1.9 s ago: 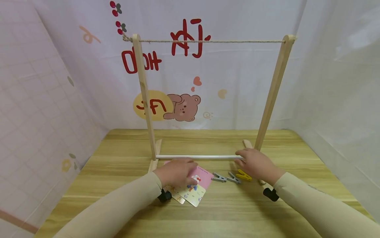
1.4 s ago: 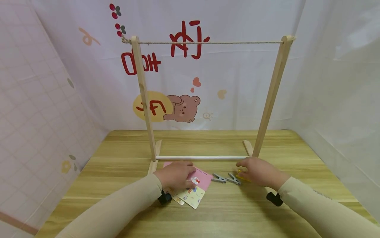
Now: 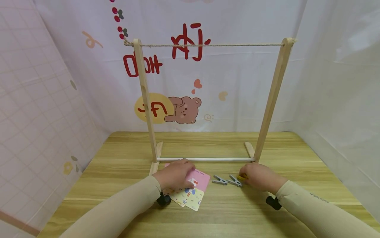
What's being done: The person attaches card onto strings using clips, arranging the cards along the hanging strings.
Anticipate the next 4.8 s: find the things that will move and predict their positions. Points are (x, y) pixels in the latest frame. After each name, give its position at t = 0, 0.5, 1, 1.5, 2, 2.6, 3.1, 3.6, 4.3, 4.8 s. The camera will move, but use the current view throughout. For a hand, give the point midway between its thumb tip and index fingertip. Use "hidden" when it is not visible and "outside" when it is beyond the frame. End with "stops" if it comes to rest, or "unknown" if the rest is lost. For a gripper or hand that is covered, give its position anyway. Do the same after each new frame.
pink and yellow rabbit card: (195, 188) (194, 187) (190, 181) (190, 180) (191, 175) (191, 169) (189, 161) (188, 153) (184, 142) (182, 136)
yellow clip: (243, 177) (242, 176) (241, 170) (241, 167) (240, 165) (236, 161) (232, 156) (227, 151) (216, 141) (210, 135)
left hand: (195, 179) (195, 175) (193, 167) (194, 162) (193, 156) (191, 154) (189, 149) (186, 144) (182, 136) (180, 132)
right hand: (244, 182) (245, 180) (242, 171) (241, 168) (239, 167) (236, 163) (232, 158) (226, 153) (217, 144) (211, 136)

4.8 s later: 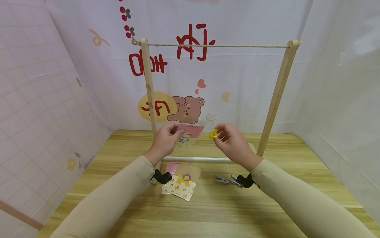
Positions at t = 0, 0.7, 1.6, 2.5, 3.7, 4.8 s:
pink and yellow rabbit card: (186, 135) (187, 126) (185, 112) (185, 95) (181, 74) (178, 64)
yellow clip: (214, 134) (208, 127) (206, 110) (202, 91) (192, 57) (186, 44)
left hand: (184, 131) (184, 123) (181, 107) (178, 88) (175, 64) (172, 53)
right hand: (215, 136) (211, 129) (210, 112) (208, 92) (196, 57) (189, 43)

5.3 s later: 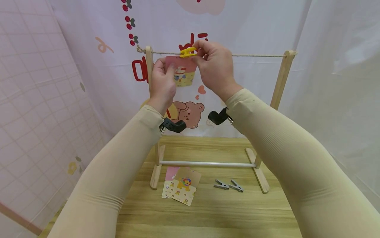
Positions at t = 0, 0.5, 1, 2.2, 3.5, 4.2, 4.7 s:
pink and yellow rabbit card: (181, 71) (181, 70) (181, 71) (181, 73) (187, 80) stops
left hand: (175, 60) (175, 60) (175, 62) (175, 65) (177, 68) (177, 92) (176, 111)
right hand: (190, 52) (190, 54) (187, 55) (184, 52) (205, 74) (211, 90) (221, 107)

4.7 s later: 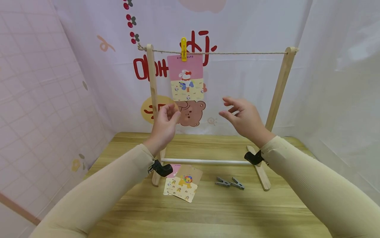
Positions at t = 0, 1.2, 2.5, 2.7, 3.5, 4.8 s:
left hand: (177, 109) (193, 156) (189, 183) (189, 184) (189, 181) (188, 180)
right hand: (221, 105) (230, 154) (235, 182) stops

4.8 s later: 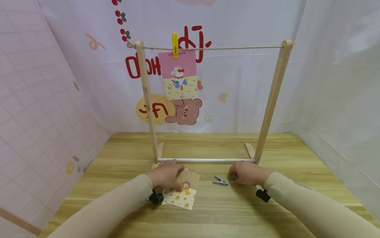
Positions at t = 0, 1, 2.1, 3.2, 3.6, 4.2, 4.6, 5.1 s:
tan lion card: (184, 189) (184, 188) (187, 182) (193, 176) (195, 172) (196, 161) (196, 152) (199, 145)
gray clip: (233, 178) (232, 177) (231, 171) (227, 164) (225, 162) (224, 154) (224, 149) (226, 141)
left hand: (185, 181) (185, 180) (187, 166) (188, 162) (189, 161) (191, 155) (190, 149) (192, 142)
right hand: (233, 181) (232, 181) (232, 175) (228, 166) (225, 164) (226, 157) (227, 151) (228, 143)

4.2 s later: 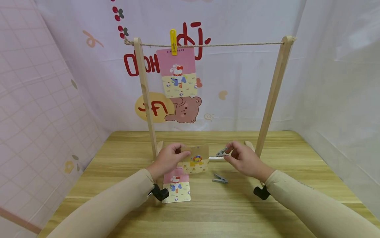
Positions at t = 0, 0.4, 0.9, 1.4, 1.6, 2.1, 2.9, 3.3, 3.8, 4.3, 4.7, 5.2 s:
tan lion card: (195, 160) (195, 151) (198, 143) (201, 134) (202, 132) (205, 125) (211, 112) (211, 102) (211, 92) (210, 82) (209, 74) (209, 67)
gray clip: (223, 153) (224, 147) (225, 139) (227, 134) (228, 132) (229, 125) (233, 108) (234, 100) (233, 90) (233, 74) (232, 63) (230, 51)
left hand: (190, 154) (189, 147) (191, 140) (193, 133) (194, 130) (197, 122) (202, 108) (204, 100) (204, 89) (204, 78) (204, 69) (205, 61)
right hand: (226, 155) (226, 150) (228, 142) (230, 138) (232, 135) (234, 127) (240, 111) (240, 102) (240, 92) (239, 76) (237, 64) (236, 51)

